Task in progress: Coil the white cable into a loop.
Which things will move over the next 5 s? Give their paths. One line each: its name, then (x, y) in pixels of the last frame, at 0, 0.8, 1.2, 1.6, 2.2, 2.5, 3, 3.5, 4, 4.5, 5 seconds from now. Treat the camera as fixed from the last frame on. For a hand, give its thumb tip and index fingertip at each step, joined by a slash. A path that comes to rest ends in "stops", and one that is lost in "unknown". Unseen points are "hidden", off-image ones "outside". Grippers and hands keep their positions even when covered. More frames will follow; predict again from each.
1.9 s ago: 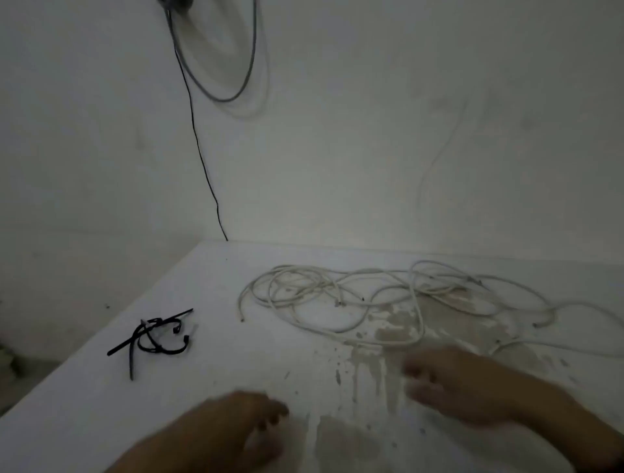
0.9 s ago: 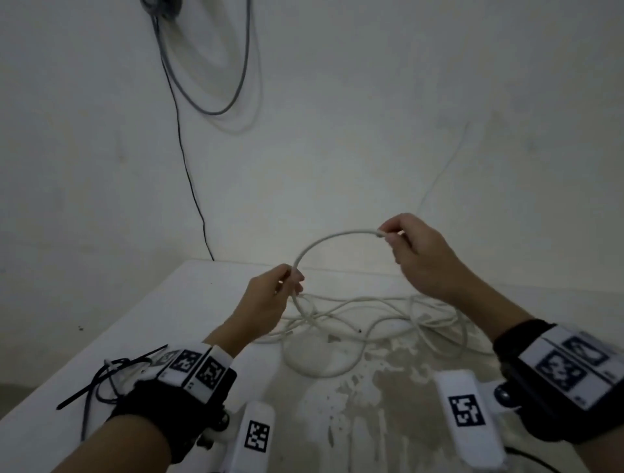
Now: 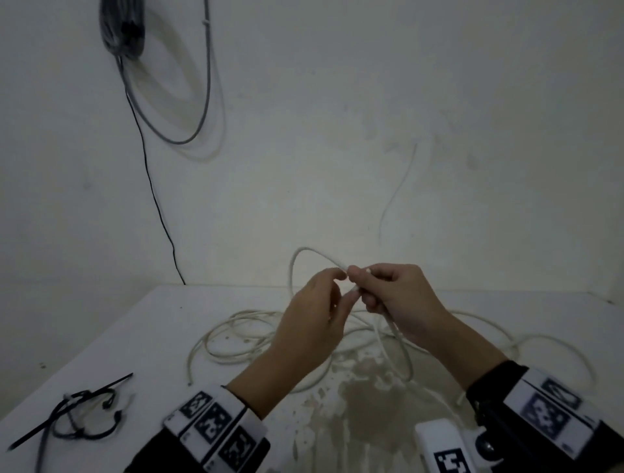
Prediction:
white cable: (336, 265) (322, 261) (329, 274) (328, 289) (276, 234) (266, 246) (340, 290) (363, 322) (359, 329) (378, 323) (378, 309)
left hand: (361, 290)/(351, 272) (307, 243)/(330, 235) (294, 230)/(287, 252) (307, 252)/(310, 264) (246, 197)/(232, 213) (231, 197)/(232, 223) (316, 272)/(322, 297) (342, 283)/(349, 317) (340, 289)/(334, 311) (349, 286)/(349, 305) (337, 262)/(340, 298)
right hand: (352, 268)/(351, 287) (334, 283)/(329, 274) (365, 249)/(361, 240) (363, 249)/(348, 243) (304, 371)/(322, 430) (350, 288)/(401, 302) (352, 268)/(341, 260) (342, 321)/(337, 317) (392, 272)/(372, 307) (404, 261)/(412, 287) (403, 261)/(388, 257)

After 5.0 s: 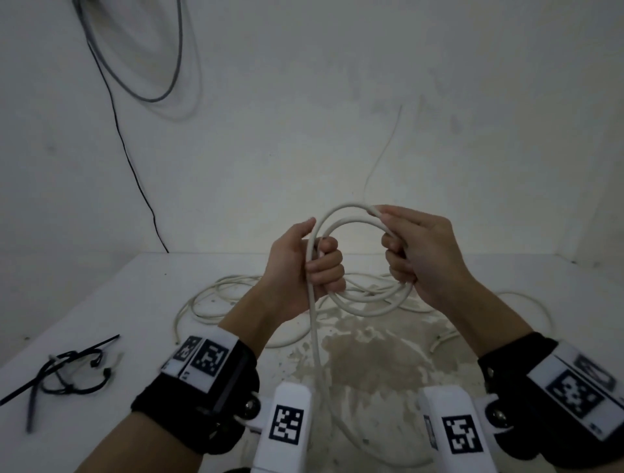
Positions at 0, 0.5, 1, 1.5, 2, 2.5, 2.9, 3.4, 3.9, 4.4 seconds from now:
white cable: (359, 261) (365, 263) (332, 214) (306, 229) (333, 262) (330, 283) (337, 266) (347, 277) (353, 315) (325, 326)
left hand: (319, 216)/(321, 249) (333, 226)/(328, 242) (285, 173)/(284, 203) (267, 191)/(267, 212) (314, 237)/(309, 265) (297, 214)/(312, 264) (310, 236)/(314, 243) (314, 224)/(305, 265) (345, 243)/(355, 271) (323, 200)/(343, 238)
right hand: (384, 216)/(369, 212) (374, 207)/(370, 222) (322, 304)/(310, 309) (377, 278)/(382, 301) (390, 220)/(367, 214) (340, 243)/(327, 237) (374, 225)/(344, 254) (356, 226)/(342, 224) (342, 222)/(350, 265) (323, 263)/(306, 260)

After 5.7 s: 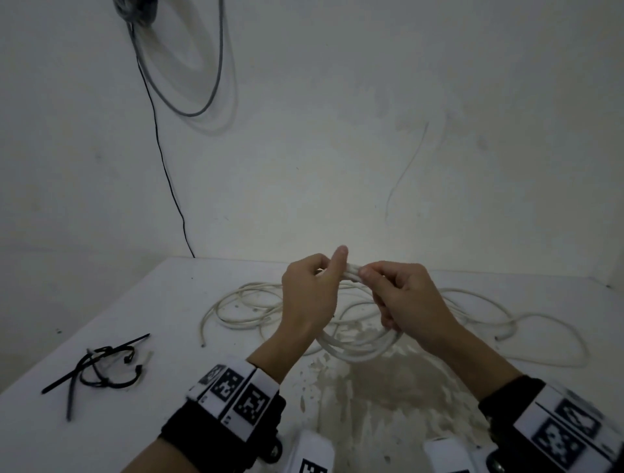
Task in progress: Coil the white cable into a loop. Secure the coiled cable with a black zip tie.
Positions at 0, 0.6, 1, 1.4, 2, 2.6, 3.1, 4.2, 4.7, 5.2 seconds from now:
white cable: (355, 317) (337, 292) (310, 314) (218, 337) (58, 365) (163, 347) (316, 342) (350, 308) (341, 320) (339, 337)
black zip tie: (121, 385) (121, 385) (121, 385) (121, 385) (121, 385) (226, 298) (344, 286) (372, 283) (383, 291) (373, 296)
left hand: (345, 242)/(340, 281) (320, 229)/(317, 274) (294, 249)/(290, 297) (208, 292)/(221, 292) (53, 305)/(67, 316) (147, 292)/(165, 304) (304, 292)/(315, 301) (350, 315)/(354, 298) (342, 294)/(329, 266) (334, 297)/(345, 304)
right hand: (361, 267)/(352, 281) (368, 276)/(352, 270) (313, 282)/(304, 266) (219, 296)/(208, 298) (153, 368)/(129, 389) (239, 314)/(235, 315) (345, 305)/(345, 305) (350, 307)/(352, 303) (344, 289)/(345, 290) (337, 292)/(328, 289)

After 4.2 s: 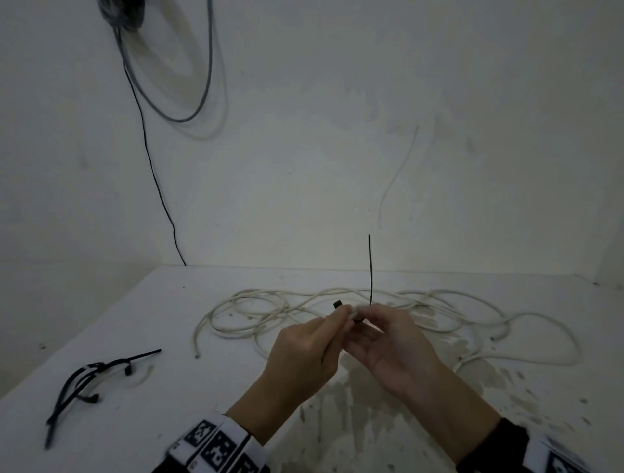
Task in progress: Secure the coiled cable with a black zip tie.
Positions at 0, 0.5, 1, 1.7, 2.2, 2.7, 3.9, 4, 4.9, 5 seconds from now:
white cable: (349, 314) (340, 326) (338, 344) (331, 325) (340, 320) (343, 317) (332, 318) (333, 319) (340, 336) (342, 335)
black zip tie: (371, 288) (381, 295) (372, 301) (350, 293) (342, 283) (342, 280) (331, 266) (333, 267) (357, 278) (355, 274)
left hand: (350, 322)/(353, 304) (341, 300)/(327, 272) (332, 303)/(343, 310) (307, 283)/(317, 273) (325, 269)/(342, 265) (328, 263)/(350, 266) (323, 268)/(345, 269) (329, 269)/(340, 258) (347, 286)/(358, 292) (350, 282)/(359, 283)
right hand: (349, 312)/(351, 309) (342, 295)/(343, 296) (335, 298)/(326, 295) (346, 285)/(354, 281) (347, 275)/(338, 267) (350, 272)/(341, 268) (339, 281)/(337, 272) (339, 284)/(343, 276) (362, 245)/(361, 251) (361, 238)/(354, 250)

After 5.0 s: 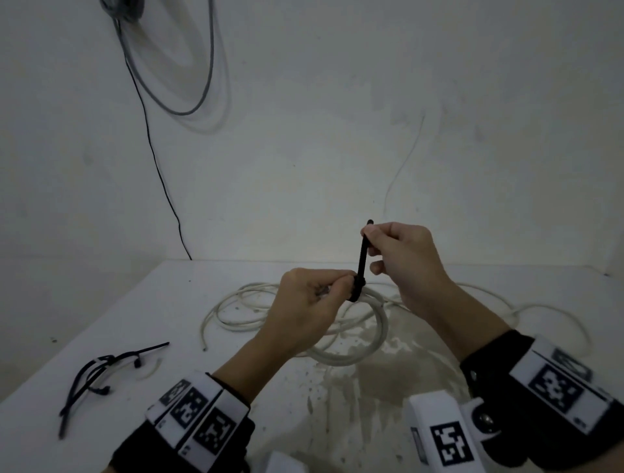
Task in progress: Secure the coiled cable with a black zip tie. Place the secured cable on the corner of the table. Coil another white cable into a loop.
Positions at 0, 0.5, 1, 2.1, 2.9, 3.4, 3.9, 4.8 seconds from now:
white cable: (349, 327) (340, 337) (332, 341) (360, 284) hidden hidden hidden (534, 274)
black zip tie: (362, 265) (361, 273) (350, 272) (380, 249) hidden hidden hidden (510, 251)
left hand: (357, 273)/(367, 274) (360, 287)/(367, 291) (348, 281)/(353, 294) (319, 256)/(328, 280) unknown
right hand: (367, 229)/(361, 242) (378, 252)/(375, 237) (359, 240)/(355, 236) (395, 233)/(382, 274) unknown

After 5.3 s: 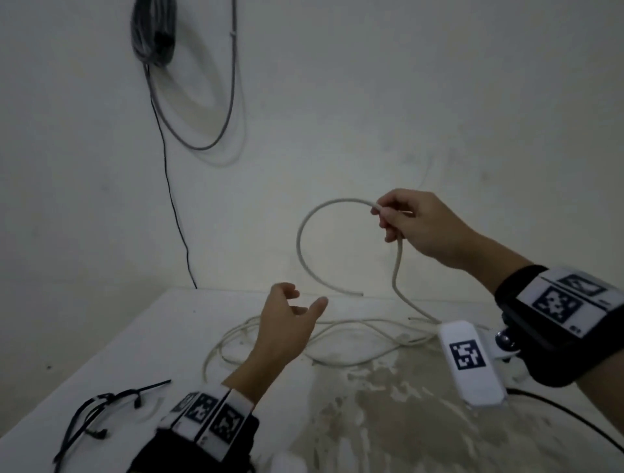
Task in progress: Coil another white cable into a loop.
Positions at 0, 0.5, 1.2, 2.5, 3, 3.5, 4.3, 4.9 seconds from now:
white cable: (361, 210) (391, 165) (347, 238) (341, 280) (355, 287) (360, 282) (292, 224) (341, 236)
left hand: (325, 296)/(298, 282) (366, 232)/(376, 242) (356, 247)/(364, 277) (319, 236)/(314, 260) (342, 241)/(318, 266) (342, 233)/(349, 254) (255, 178)/(254, 199) (297, 217)/(306, 241)
right hand: (382, 209)/(373, 217) (442, 81)/(430, 90) (370, 226)/(367, 228) (373, 242)/(355, 260) (367, 224)/(357, 244) (393, 222)/(378, 232) (383, 251)/(440, 270) (383, 238)/(373, 239)

